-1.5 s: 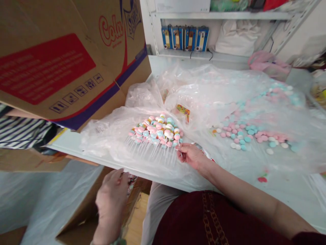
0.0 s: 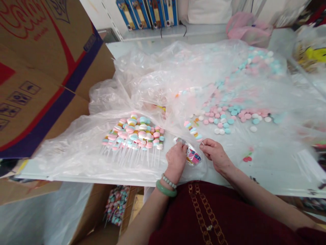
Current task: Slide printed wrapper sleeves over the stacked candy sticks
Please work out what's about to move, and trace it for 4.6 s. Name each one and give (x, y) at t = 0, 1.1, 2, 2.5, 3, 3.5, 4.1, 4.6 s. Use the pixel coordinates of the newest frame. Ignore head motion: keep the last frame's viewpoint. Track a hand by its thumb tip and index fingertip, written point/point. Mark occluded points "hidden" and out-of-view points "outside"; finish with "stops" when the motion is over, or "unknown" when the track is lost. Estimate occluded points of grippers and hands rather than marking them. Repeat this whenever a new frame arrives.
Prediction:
pastel marshmallow candy stick: (193, 130) (181, 136) (182, 136) (183, 146) (179, 149) (171, 148) (169, 145) (166, 144)
printed clear wrapper sleeve: (188, 152) (184, 155) (172, 146) (162, 142) (172, 149) (171, 148) (169, 145) (166, 144)
left hand: (186, 146)/(184, 150) (181, 148)/(182, 147) (157, 142)/(157, 144) (149, 141)/(150, 141) (157, 143)/(159, 143) (164, 143)/(167, 142) (170, 143)/(173, 142) (170, 143)/(172, 144)
right hand: (199, 147)/(202, 149) (186, 155)/(187, 155) (193, 147)/(189, 147) (201, 156)/(195, 155) (196, 159)/(191, 160) (185, 163)/(185, 165) (181, 158)/(184, 160) (181, 157)/(183, 162)

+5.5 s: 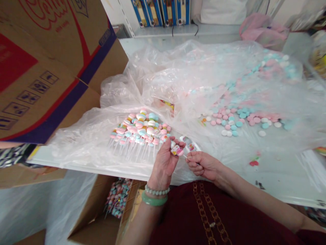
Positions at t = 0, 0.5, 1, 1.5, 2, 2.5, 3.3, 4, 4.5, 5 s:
pastel marshmallow candy stick: (175, 147) (173, 147) (171, 147) (173, 148) (173, 147) (172, 145) (171, 141) (167, 151) (162, 152) (175, 138)
printed clear wrapper sleeve: (175, 148) (171, 147) (170, 146) (173, 148) (172, 147) (173, 145) (171, 141) (167, 151) (162, 152) (174, 140)
left hand: (169, 137)/(173, 138) (167, 139)/(169, 139) (164, 136)/(166, 137) (169, 137)/(172, 139) (170, 138)/(169, 137) (171, 138)/(170, 137) (182, 144)/(178, 142) (174, 150)/(180, 154) (174, 153)/(179, 146) (173, 151)/(175, 158)
right hand: (187, 161)/(190, 161) (190, 155)/(191, 161) (190, 155)/(190, 160) (188, 157)/(189, 162) (188, 155)/(189, 158) (187, 155)/(188, 157) (190, 156)/(187, 151) (185, 163)/(176, 160) (174, 153)/(176, 159) (167, 146)/(169, 144)

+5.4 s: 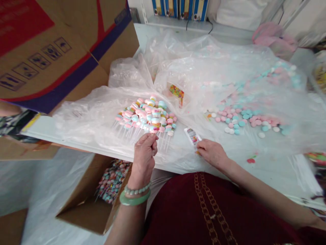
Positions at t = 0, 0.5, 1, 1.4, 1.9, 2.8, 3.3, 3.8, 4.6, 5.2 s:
pastel marshmallow candy stick: (155, 121) (159, 122) (158, 126) (183, 146) (193, 160) (172, 141) (151, 121) (154, 122) (169, 134) (171, 126)
printed clear wrapper sleeve: (155, 121) (159, 122) (158, 126) (183, 146) (193, 160) (171, 142) (151, 121) (154, 122) (169, 134) (171, 126)
left hand: (156, 134)/(156, 139) (162, 137)/(163, 142) (160, 140)/(162, 144) (174, 158)/(174, 167) (179, 161)/(181, 163) (165, 151)/(161, 159) (154, 136)/(155, 142) (157, 137)/(158, 141) (173, 151)/(175, 153) (175, 139)/(174, 143)
right hand: (198, 147)/(197, 150) (186, 148)/(185, 149) (187, 148)/(187, 151) (188, 158)/(186, 157) (189, 151)/(191, 153) (190, 164)/(190, 167) (179, 172)/(168, 171) (177, 153)/(172, 150) (188, 148)/(188, 146) (184, 150)/(181, 141)

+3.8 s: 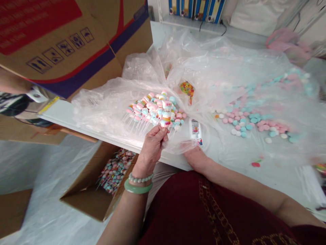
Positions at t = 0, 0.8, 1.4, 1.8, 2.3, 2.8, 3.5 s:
pastel marshmallow candy stick: (166, 114) (179, 127) (182, 120) (180, 121) (193, 126) (193, 126) (199, 155)
printed clear wrapper sleeve: (166, 114) (179, 127) (182, 120) (180, 121) (193, 126) (193, 126) (199, 155)
gold twist tie: hidden (193, 141) (188, 140) (192, 134) (189, 136) (190, 136) hidden
left hand: (168, 129)/(167, 133) (182, 144)/(183, 146) (185, 133)/(183, 137) (184, 131)/(182, 136) (193, 136)/(189, 143) (191, 137)/(187, 144) (192, 154)/(185, 160)
right hand: (183, 149)/(177, 145) (197, 143)/(196, 142) (192, 145)/(189, 137) (195, 137)/(194, 140) (193, 139)/(188, 142) (190, 138)/(194, 140) (189, 160)/(191, 162)

